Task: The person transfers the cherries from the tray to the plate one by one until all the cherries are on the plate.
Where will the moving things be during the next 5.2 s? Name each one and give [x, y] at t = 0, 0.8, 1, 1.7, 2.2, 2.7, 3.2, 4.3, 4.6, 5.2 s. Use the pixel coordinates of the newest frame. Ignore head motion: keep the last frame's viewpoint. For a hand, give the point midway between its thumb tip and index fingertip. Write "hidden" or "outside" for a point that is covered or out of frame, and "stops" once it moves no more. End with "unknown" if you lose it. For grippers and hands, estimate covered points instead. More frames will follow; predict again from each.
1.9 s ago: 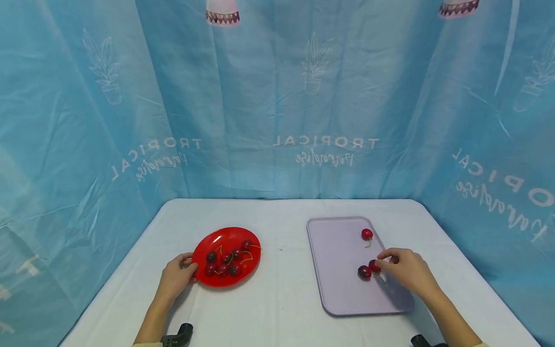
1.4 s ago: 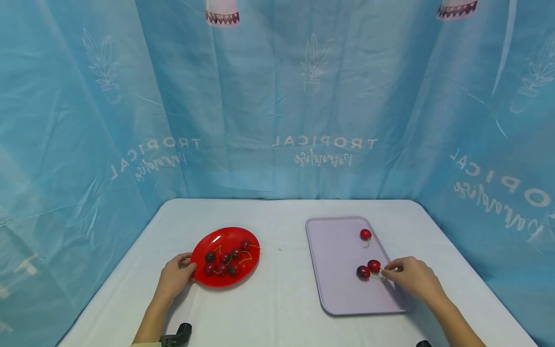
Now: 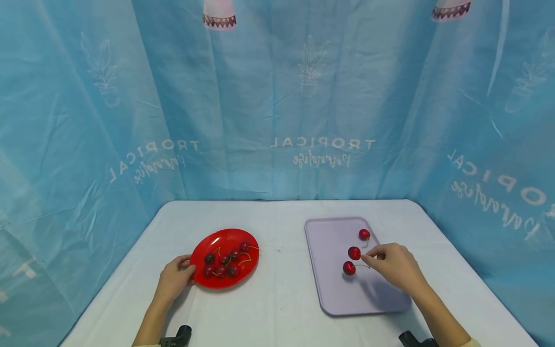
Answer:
pair of red cherries: [352, 260] [331, 250] [325, 247] [305, 243] [293, 239] [279, 238] [267, 239] [238, 233] [232, 233] [230, 243]
right hand: [365, 260] [344, 250] [337, 247] [318, 242] [304, 238] [289, 237] [277, 236] [248, 231] [243, 232] [240, 243]

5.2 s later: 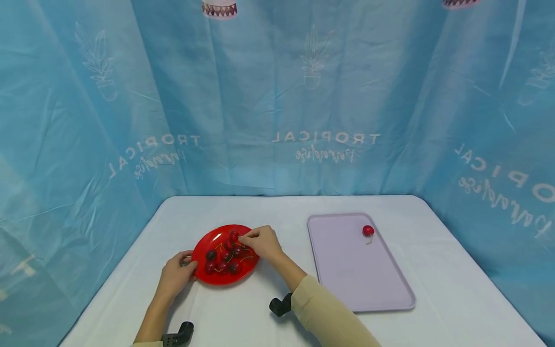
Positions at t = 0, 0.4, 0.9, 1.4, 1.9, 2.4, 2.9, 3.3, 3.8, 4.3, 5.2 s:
right hand: [241, 240] [244, 243] [253, 242] [264, 241] [275, 241] [290, 240] [307, 238] [315, 239] [327, 239] [345, 238] [375, 241]

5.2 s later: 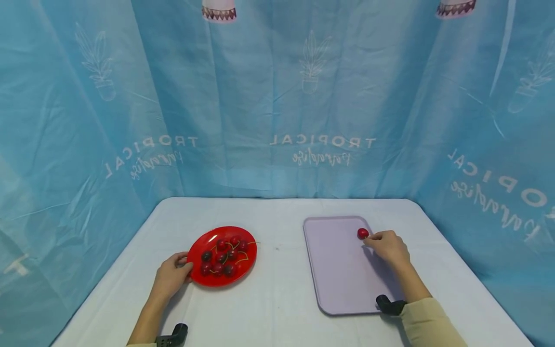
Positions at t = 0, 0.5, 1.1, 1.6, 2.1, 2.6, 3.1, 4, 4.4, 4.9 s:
single red cherry: [362, 233] [362, 233] [359, 235] [354, 234] [343, 233] [329, 232] [316, 232] [281, 242] [264, 249] [248, 254]
right hand: [370, 243] [370, 245] [371, 245] [366, 242] [354, 240] [341, 238] [327, 238] [291, 246] [274, 252] [257, 255]

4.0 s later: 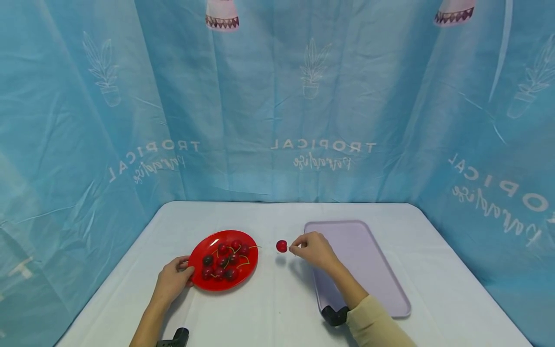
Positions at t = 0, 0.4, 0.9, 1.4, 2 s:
single red cherry: [282, 246] [265, 252] [249, 257] [238, 261] [237, 262]
right hand: [292, 250] [275, 255] [258, 259] [247, 264] [248, 266]

